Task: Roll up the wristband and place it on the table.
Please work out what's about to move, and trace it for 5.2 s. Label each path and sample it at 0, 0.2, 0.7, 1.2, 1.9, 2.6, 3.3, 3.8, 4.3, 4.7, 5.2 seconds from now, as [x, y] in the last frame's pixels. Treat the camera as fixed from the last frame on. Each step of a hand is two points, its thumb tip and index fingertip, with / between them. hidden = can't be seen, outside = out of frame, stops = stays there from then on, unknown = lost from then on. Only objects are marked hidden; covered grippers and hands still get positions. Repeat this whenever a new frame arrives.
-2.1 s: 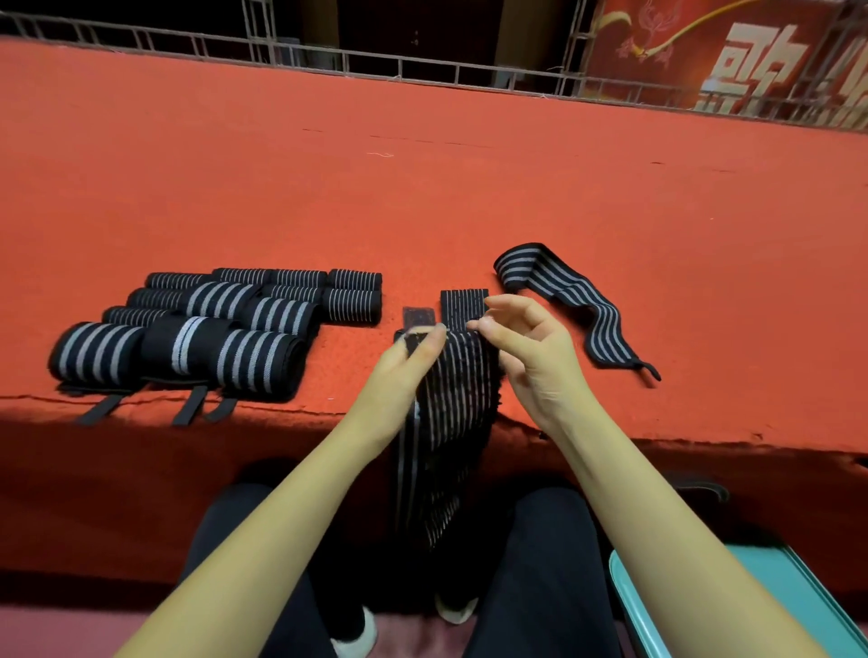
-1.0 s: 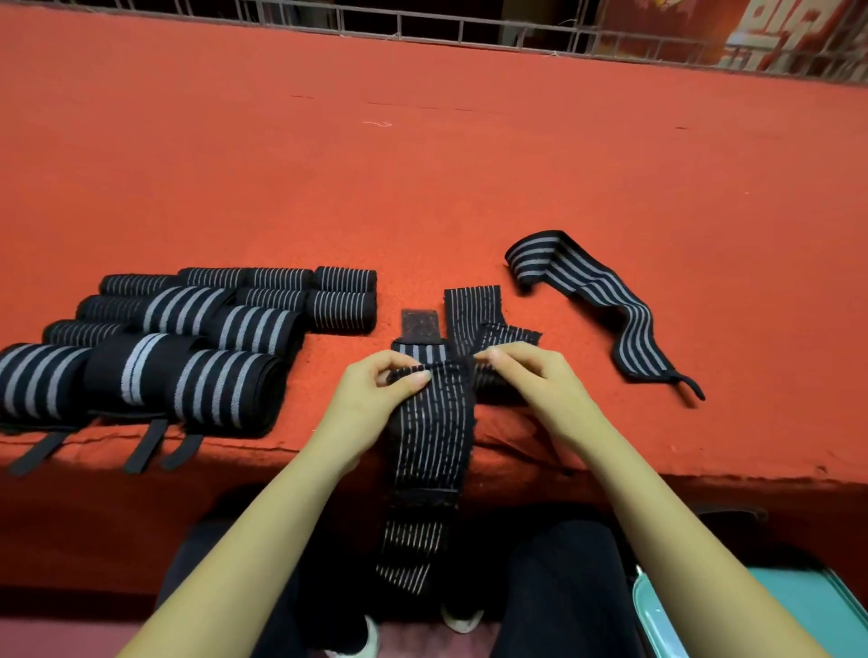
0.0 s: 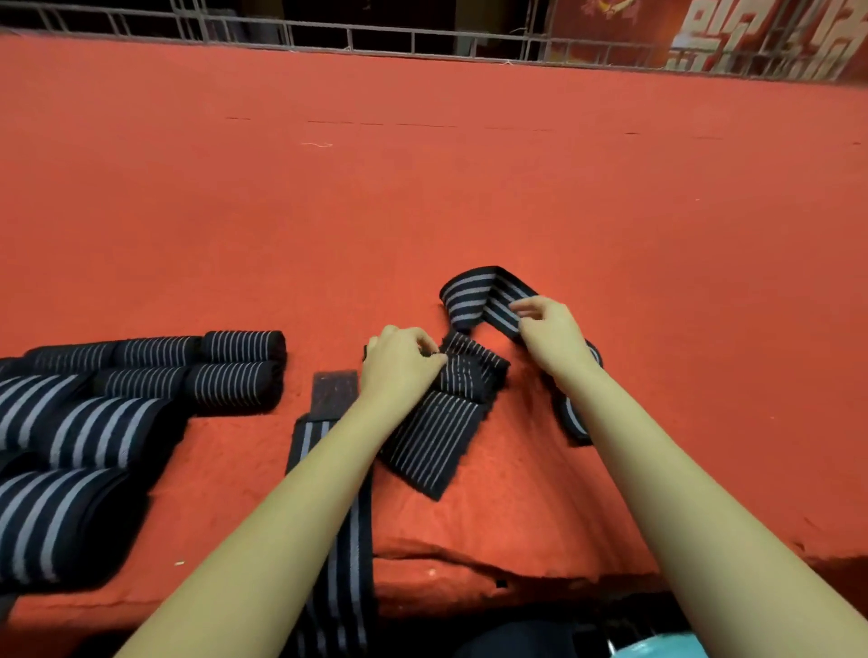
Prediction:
black wrist wrap with wide grey stripes: [499, 298] [475, 293] [500, 328] [548, 350] [619, 326] [867, 426] outside [311, 545] [328, 514] [327, 505] [326, 507]
black wrist wrap with thin stripes: [445, 418] [444, 420] [480, 390] stops
left hand: [442, 352]/[438, 353] [444, 326]/[439, 326] [493, 289]/[479, 322] [522, 313]/[512, 325] [662, 263]/[643, 251] outside [262, 372]/[265, 376] [293, 435]/[281, 464] [305, 401]/[304, 420] [301, 394]/[305, 405] [316, 401]/[315, 412]
right hand: [530, 327]/[511, 307] [479, 284]/[481, 257] [502, 343]/[524, 333] [561, 340]/[575, 338] [629, 303]/[620, 272] unknown

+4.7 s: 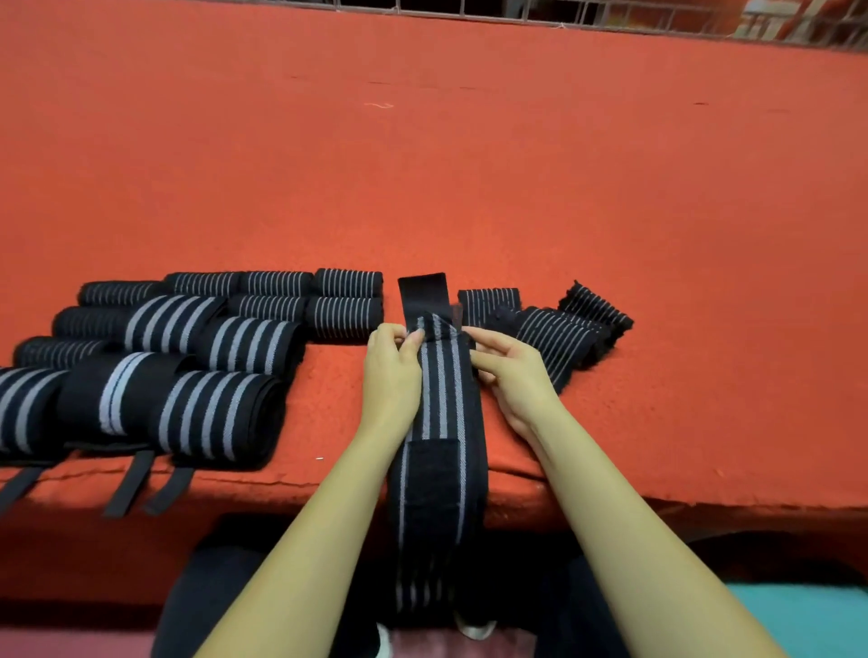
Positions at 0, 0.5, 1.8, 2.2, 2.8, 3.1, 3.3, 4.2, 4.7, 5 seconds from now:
black wrist wrap with wide grey stripes: [437, 427] [440, 427] [437, 441] [438, 446] [440, 447] [441, 445] [442, 441] [442, 435] stops
left hand: [414, 327]/[415, 339] [429, 334]/[427, 344] [446, 310]/[446, 315] [400, 319]/[423, 315] [440, 342]/[438, 345] [440, 351]/[445, 335] [437, 359]/[442, 328] [435, 360]/[432, 338] [441, 365]/[435, 341] [447, 345]/[447, 333]
right hand: [462, 358]/[457, 335] [463, 346]/[461, 331] [444, 355]/[437, 358] [442, 359]/[433, 356] [445, 355]/[434, 354] [451, 348]/[436, 344] [451, 350]/[442, 345] [444, 351]/[446, 347] [448, 346]/[449, 350] [451, 358]/[459, 344]

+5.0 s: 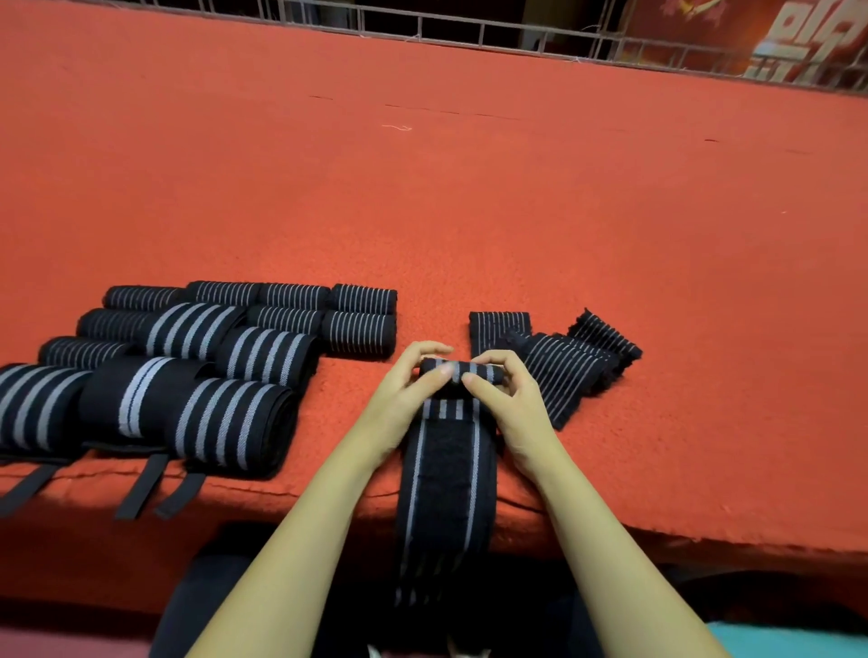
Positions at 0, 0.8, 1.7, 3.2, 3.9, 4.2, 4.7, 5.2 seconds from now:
black wrist wrap with wide grey stripes: [448, 454] [450, 448] [449, 453] [450, 443] [448, 438] [449, 438] [455, 428] [454, 427]
left hand: [458, 367]/[458, 354] [448, 351]/[440, 350] [454, 354]/[448, 375] [455, 377]/[454, 352] [450, 359]/[446, 349] [450, 369]/[445, 360] [451, 352]/[446, 350] [459, 363]/[448, 357]
right hand: [461, 379]/[469, 366] [455, 376]/[471, 353] [468, 366]/[462, 369] [471, 358]/[470, 359] [463, 381]/[473, 354] [461, 374]/[462, 357] [465, 385]/[470, 352] [471, 378]/[471, 358]

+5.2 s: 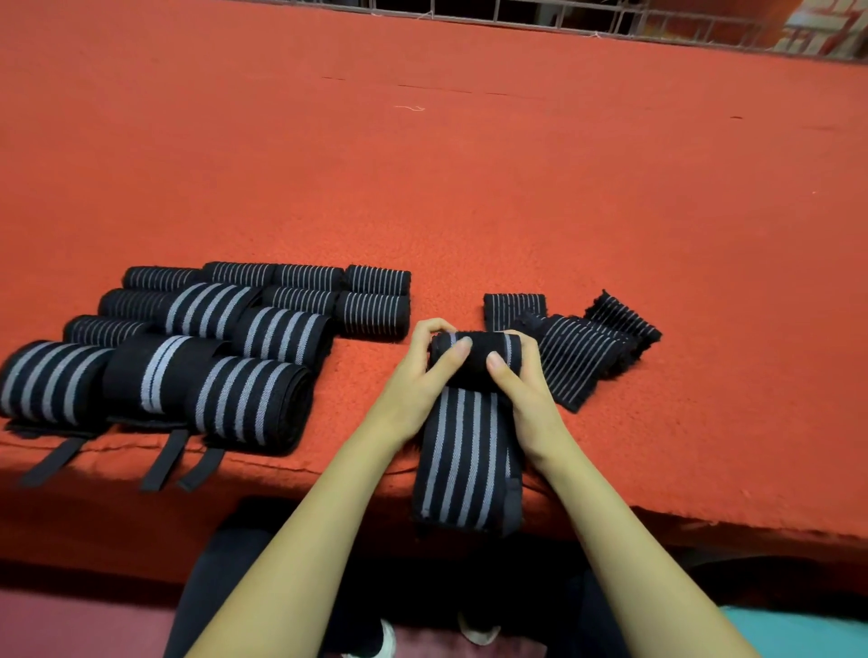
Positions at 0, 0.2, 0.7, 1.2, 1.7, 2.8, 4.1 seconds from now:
black wrist wrap with wide grey stripes: [469, 407] [472, 407] [476, 402] [473, 389] [474, 369] [469, 355] [374, 349]
left hand: [475, 343]/[463, 337] [466, 332]/[462, 333] [474, 357]/[464, 334] [477, 360]/[458, 329] [457, 320]/[465, 317] [462, 367]/[449, 307] [349, 361]/[366, 296]
right hand: [486, 358]/[487, 339] [484, 355]/[490, 328] [483, 347]/[492, 325] [478, 358]/[506, 324] [487, 353]/[493, 330] [469, 376]/[494, 319] [376, 375]/[393, 325]

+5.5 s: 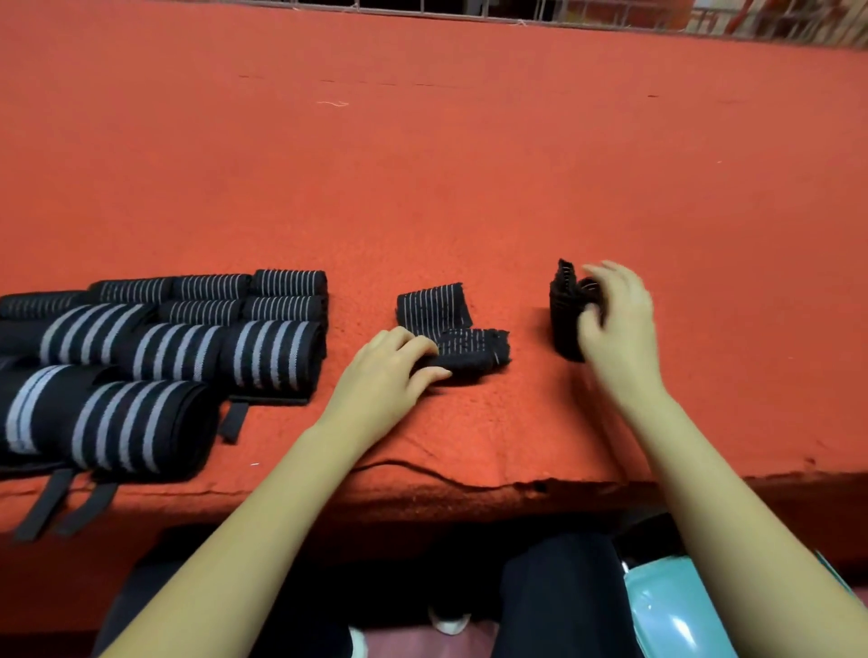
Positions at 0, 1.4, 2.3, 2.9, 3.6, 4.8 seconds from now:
black wrist wrap with thin stripes: [572, 312] [542, 369] [542, 369] [542, 369] [542, 369] [544, 351]
black wrist wrap with thin stripes: [450, 336] [449, 387] [401, 342] hidden [397, 422] [385, 402]
left hand: [446, 369]/[427, 361] [429, 393]/[428, 365] [396, 256]/[416, 257] unknown
right hand: [591, 311]/[582, 275] [481, 360]/[481, 360] [430, 304]/[418, 296] unknown

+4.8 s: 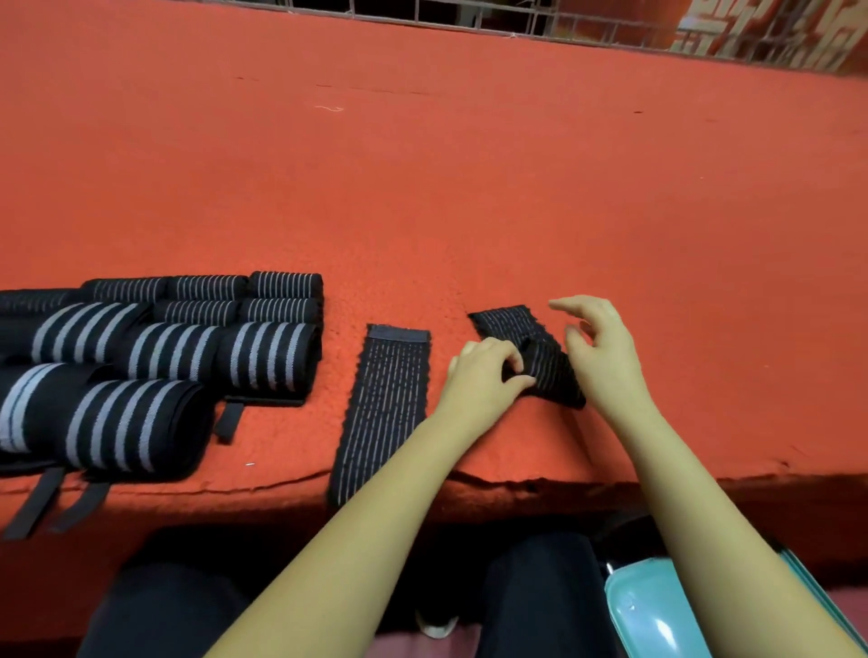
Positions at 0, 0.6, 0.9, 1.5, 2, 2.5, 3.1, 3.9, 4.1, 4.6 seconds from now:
black wrist wrap with thin stripes: [537, 355] [531, 382] [525, 384] [540, 395] [543, 386] [557, 384] hidden [365, 455] [381, 449] [382, 423]
left hand: [534, 376]/[521, 367] [517, 372]/[505, 354] [524, 401]/[515, 369] [514, 351]/[518, 340] [499, 380]/[491, 388] [517, 307]/[523, 317] [434, 164]/[427, 198] [366, 342]/[356, 346] [377, 352]/[371, 361] [378, 333]/[377, 340]
right hand: [573, 334]/[550, 303] [543, 368]/[538, 367] [516, 366]/[518, 337] [532, 353]/[531, 348] [562, 327]/[561, 329] [554, 310]/[556, 297] [537, 213]/[507, 193] [411, 357]/[399, 363] [426, 354]/[428, 388] [420, 341]/[414, 357]

